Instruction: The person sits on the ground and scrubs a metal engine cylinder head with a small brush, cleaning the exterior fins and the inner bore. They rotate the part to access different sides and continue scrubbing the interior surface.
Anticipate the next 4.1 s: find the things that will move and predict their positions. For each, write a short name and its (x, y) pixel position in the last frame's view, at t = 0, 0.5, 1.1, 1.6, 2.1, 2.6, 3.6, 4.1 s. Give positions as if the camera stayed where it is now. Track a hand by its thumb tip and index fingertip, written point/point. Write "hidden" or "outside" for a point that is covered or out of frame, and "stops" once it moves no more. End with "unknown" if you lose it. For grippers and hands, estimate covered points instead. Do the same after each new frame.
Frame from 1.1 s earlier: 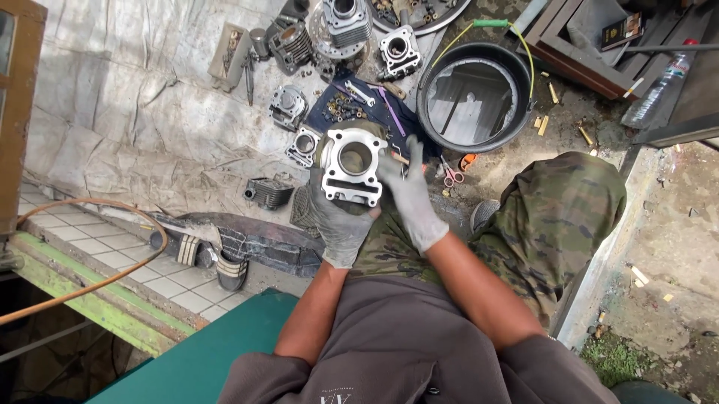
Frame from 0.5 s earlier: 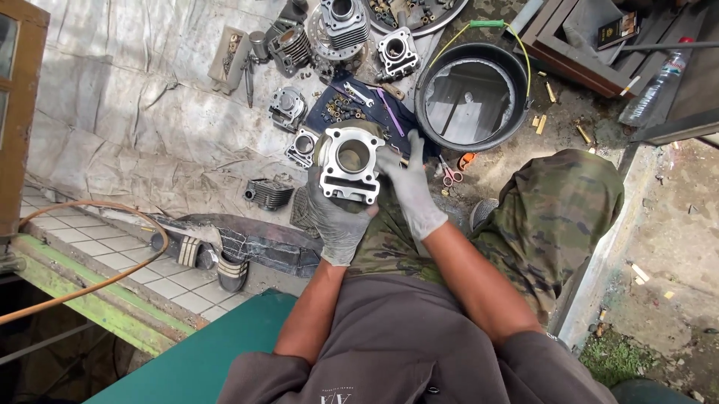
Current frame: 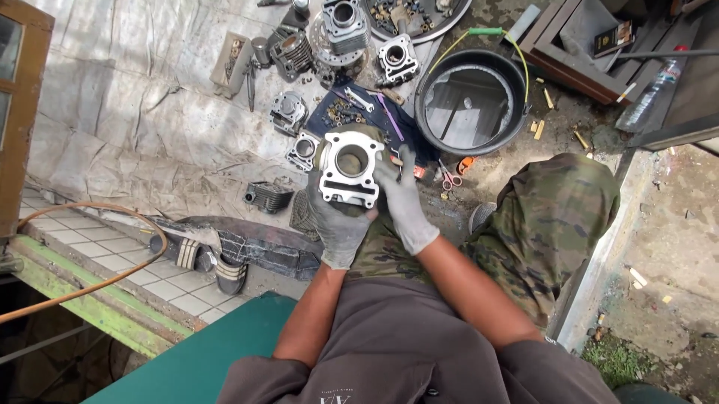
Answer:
silver engine cylinder block: (351, 168) (352, 167) (351, 167) (352, 169) (350, 167) (352, 169) (347, 169) (374, 169)
small scrubbing brush: (395, 163) (401, 163) (395, 152) (392, 165) (398, 165) (393, 164) (420, 142) hidden
left hand: (374, 202)/(317, 174) (373, 199)/(318, 171) (375, 199)/(316, 171) (375, 199)/(320, 174) (375, 196)/(320, 173) (376, 199)/(320, 173) (376, 200)/(319, 173) (394, 206)/(331, 168)
right hand: (377, 175)/(408, 148) (378, 159)/(417, 134) (384, 153)/(421, 131) (380, 176)/(409, 155) (378, 160)/(414, 135) (381, 175)/(410, 150) (420, 146)/(424, 139) (423, 156)/(422, 150)

